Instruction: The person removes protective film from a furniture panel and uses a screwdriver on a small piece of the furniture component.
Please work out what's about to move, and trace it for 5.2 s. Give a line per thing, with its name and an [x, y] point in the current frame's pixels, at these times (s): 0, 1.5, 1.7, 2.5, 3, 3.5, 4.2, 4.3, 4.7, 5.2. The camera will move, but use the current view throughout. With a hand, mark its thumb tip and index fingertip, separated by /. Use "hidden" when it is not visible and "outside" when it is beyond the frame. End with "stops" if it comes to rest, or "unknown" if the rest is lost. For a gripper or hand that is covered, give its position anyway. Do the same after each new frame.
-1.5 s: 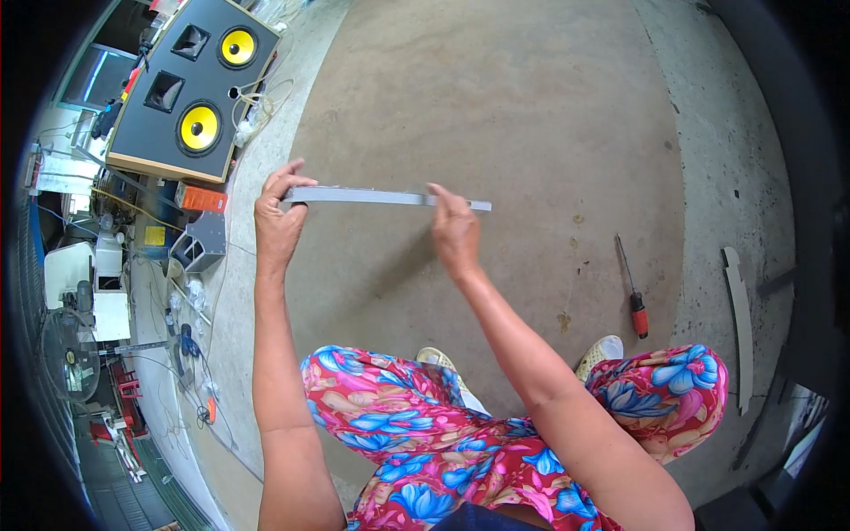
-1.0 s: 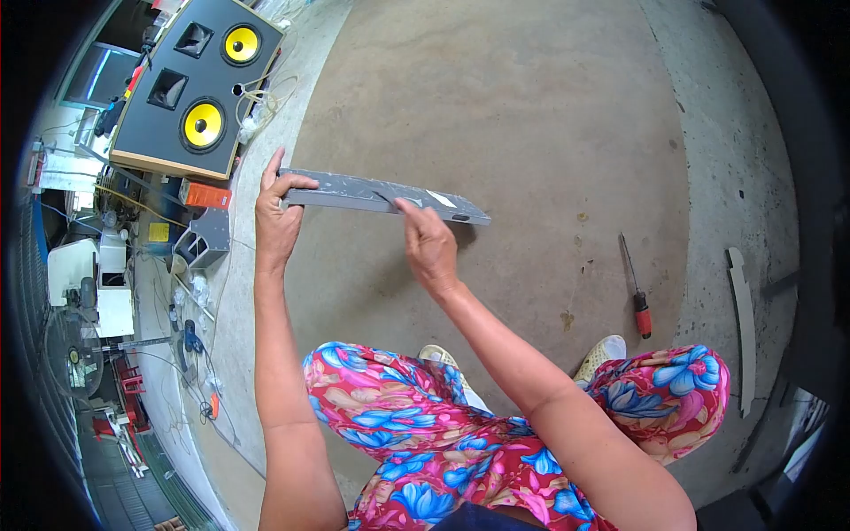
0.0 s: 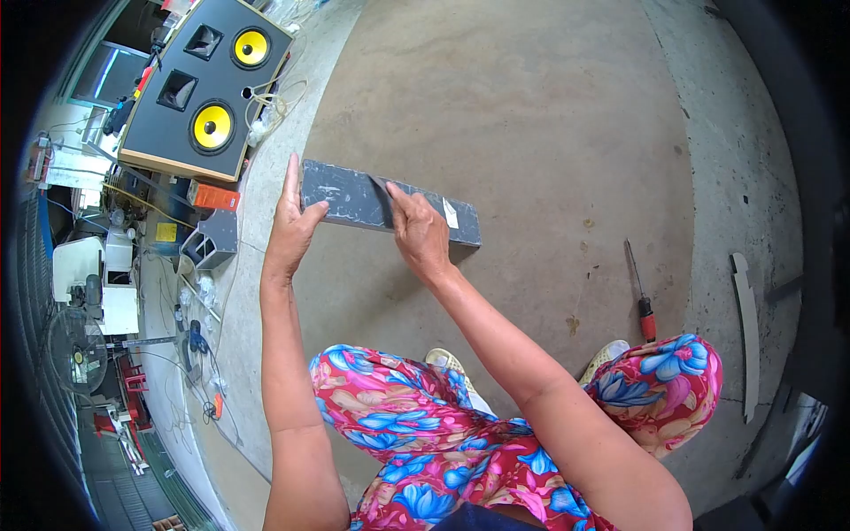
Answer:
thin metal blade: [381, 190] [452, 238] [454, 239] [487, 218] [492, 242] [489, 247] [485, 231] [491, 230] [370, 221] [410, 227]
small white sticker: [450, 214] [450, 214] [450, 214] [450, 214] [436, 213] [451, 238] [688, 96] stops
left hand: [325, 204]/[297, 154] [306, 195]/[303, 182] [306, 193]/[303, 180] [310, 192]/[299, 180] [314, 189]/[300, 175] [313, 187]/[295, 176] [312, 193]/[293, 181] [313, 192]/[296, 179] [304, 190]/[294, 180] [303, 187]/[293, 179]
right hand: [405, 206]/[402, 188] [453, 249]/[446, 255] [455, 249]/[449, 253] [494, 231]/[493, 232] [454, 205]/[453, 201] [476, 230]/[475, 232] [498, 244]/[504, 236] [501, 243]/[507, 238] [395, 234]/[396, 229] [430, 239]/[430, 225]

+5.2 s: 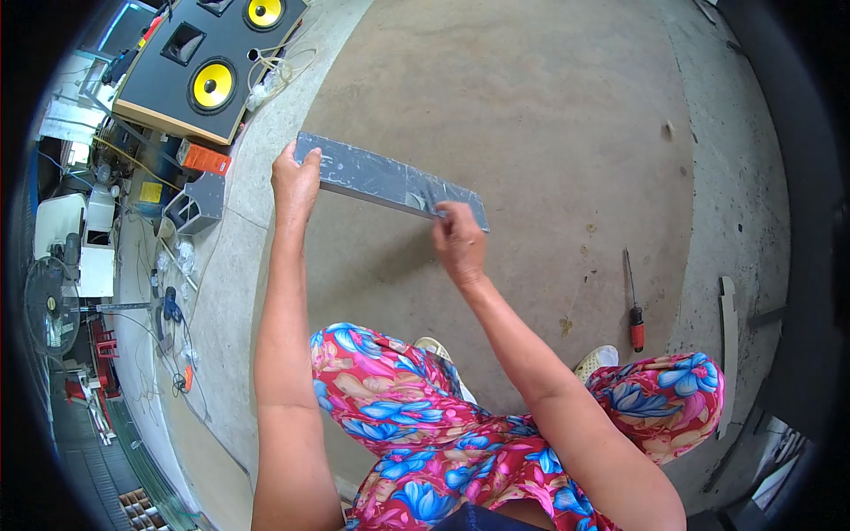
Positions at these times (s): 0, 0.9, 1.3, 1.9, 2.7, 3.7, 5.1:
long dark gray furniture panel: [393, 183] [393, 181] [393, 180] [392, 172] [377, 156] [387, 171] [346, 150]
thin metal blade: [429, 208] [434, 209] [454, 178] [378, 119] [347, 146] [493, 242] [493, 242]
strip of clear protective film: hidden hidden hidden hidden hidden [436, 207] [547, 178]
left hand: [316, 151]/[304, 142] [321, 149]/[304, 140] [333, 149]/[315, 130] [367, 143]/[356, 116] [340, 138]/[333, 129] [332, 137]/[326, 128] [227, 170]/[223, 162]
right hand: [443, 224]/[445, 209] [450, 227]/[449, 215] [457, 198]/[461, 192] [411, 143]/[409, 150] [375, 160]/[372, 173] [448, 205]/[455, 196] [581, 190]/[580, 189]

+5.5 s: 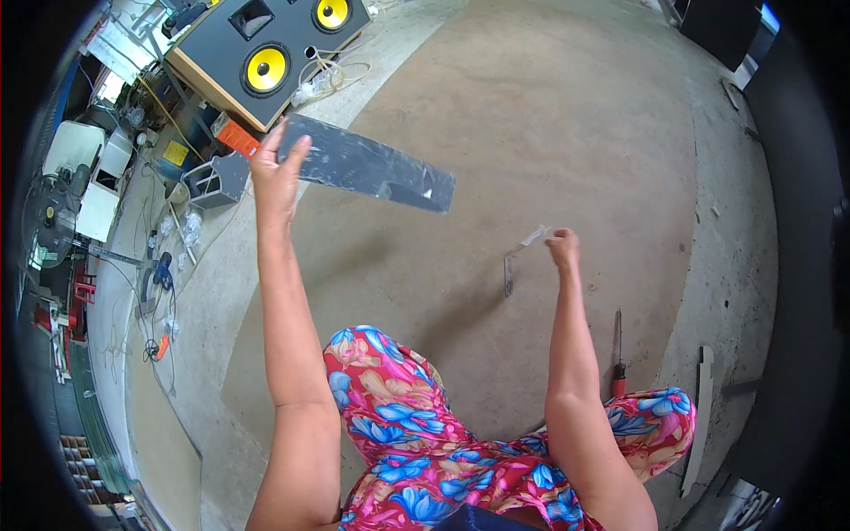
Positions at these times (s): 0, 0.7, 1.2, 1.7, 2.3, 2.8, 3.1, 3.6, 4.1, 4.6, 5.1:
long dark gray furniture panel: [372, 167] [481, 208] [480, 204] [475, 206] [469, 223] [477, 215] [477, 203] [478, 215] [482, 209] [477, 205] [473, 200]
strip of clear protective film: [534, 236] [510, 262] stops
left hand: [305, 138]/[295, 122] [486, 162]/[492, 138] [484, 148]/[486, 129] [482, 127]/[485, 126] [467, 115]/[474, 116] [470, 115]/[479, 115] [467, 113]/[477, 118] [464, 112]/[472, 111] [475, 105]/[479, 107] [459, 95]/[468, 95] [457, 96]/[473, 91]
right hand: [549, 234]/[556, 232] [495, 199]/[499, 181] [502, 157]/[508, 156] [497, 160]/[500, 158] [455, 161]/[463, 158] [467, 155]/[470, 155] [493, 151]/[499, 147] [462, 164]/[468, 171] [482, 153]/[487, 156] [457, 155]/[462, 160] [468, 154]/[472, 152]

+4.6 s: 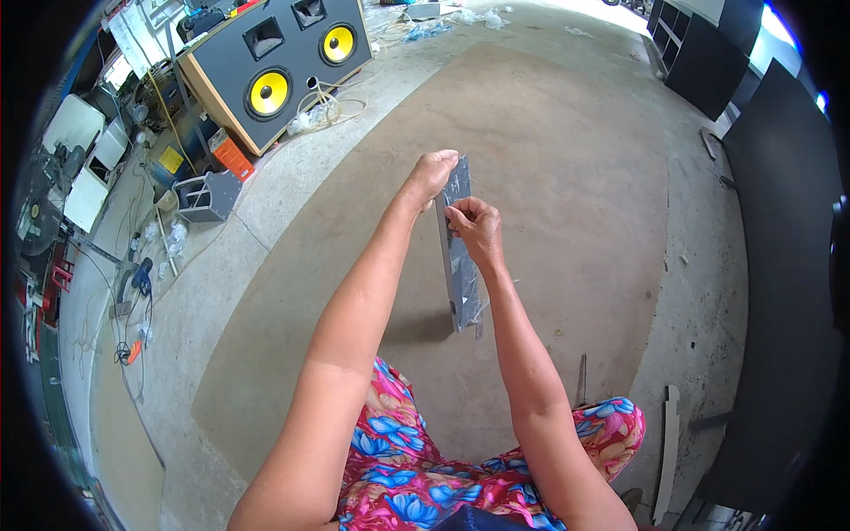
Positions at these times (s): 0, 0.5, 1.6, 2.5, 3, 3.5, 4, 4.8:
strip of clear protective film: hidden hidden [445, 201] [457, 194] [461, 201] [459, 186] [458, 189] [464, 217]
right hand: [447, 209]/[450, 213] [456, 209]/[460, 208] [445, 206]/[451, 209] [464, 197]/[465, 195] [467, 198]/[469, 198] [463, 185]/[466, 188] [456, 183]/[459, 188] [479, 203]/[478, 209]

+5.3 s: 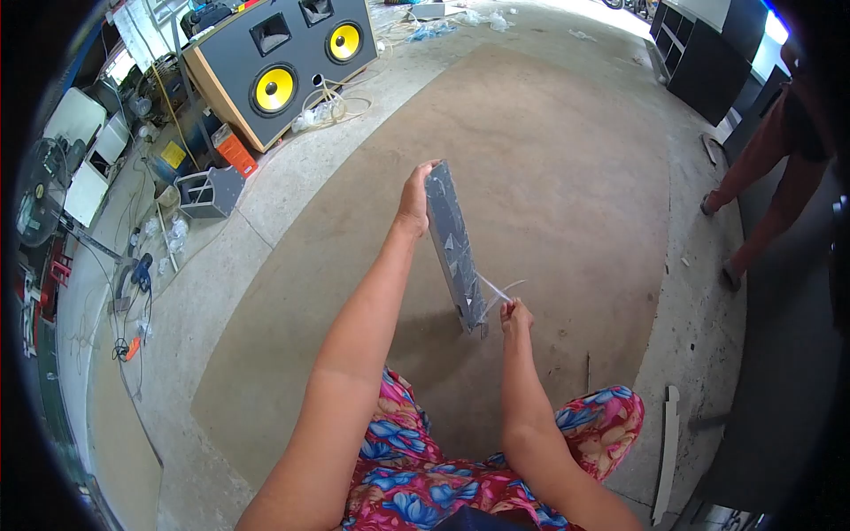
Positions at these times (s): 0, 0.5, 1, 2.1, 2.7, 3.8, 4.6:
long dark gray furniture panel: [454, 248] [446, 235] [437, 249] [302, 288] [280, 297] [293, 296] [302, 291]
strip of clear protective film: [493, 287] [449, 254] [447, 268] [340, 295] [401, 288] [589, 223] [588, 348]
left hand: [428, 166]/[444, 163] [424, 166]/[444, 165] [414, 170]/[429, 172] [244, 249]/[260, 235] [194, 293]/[206, 271] [215, 259]/[231, 246] [232, 250]/[245, 238]
right hand: [514, 295]/[514, 298] [446, 241]/[451, 249] [439, 242]/[443, 250] [356, 293]/[361, 296] [449, 279]/[449, 283] [533, 232]/[533, 224] [559, 387]/[570, 375]

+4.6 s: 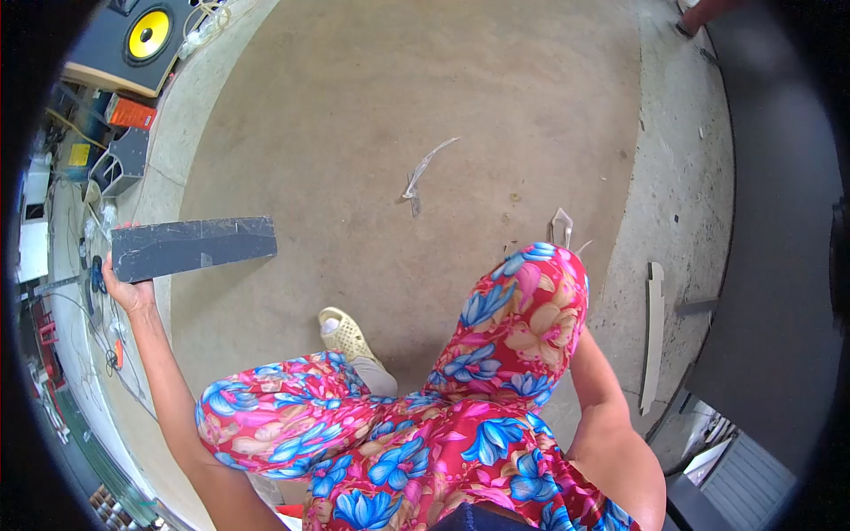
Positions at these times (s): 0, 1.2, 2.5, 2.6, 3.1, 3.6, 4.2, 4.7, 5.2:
long dark gray furniture panel: [194, 246] [185, 279] [181, 288] [176, 286] [145, 310] [144, 351] [138, 325] [141, 331] [145, 338]
strip of clear protective film: [562, 226] hidden hidden [710, 252] [100, 152] [206, 196] [242, 162] hidden hidden
long white notched board: [653, 337] [647, 302] [657, 311] [672, 275] [165, 190] [220, 245] [263, 162] [239, 176] [239, 176]
left hand: [108, 251]/[120, 224] [108, 308]/[116, 279] [111, 316]/[117, 285] [110, 311]/[114, 281] [109, 295]/[106, 277] [120, 350]/[115, 335] [107, 341]/[108, 325] [110, 350]/[111, 330] [111, 354]/[111, 330]
right hand: [530, 275]/[543, 259] [621, 320]/[642, 309] [657, 289]/[678, 262] [670, 264]/[693, 229] [180, 204]/[119, 181] [247, 239]/[216, 222] [274, 190]/[249, 180] [150, 277]/[149, 273] [122, 342]/[117, 338]

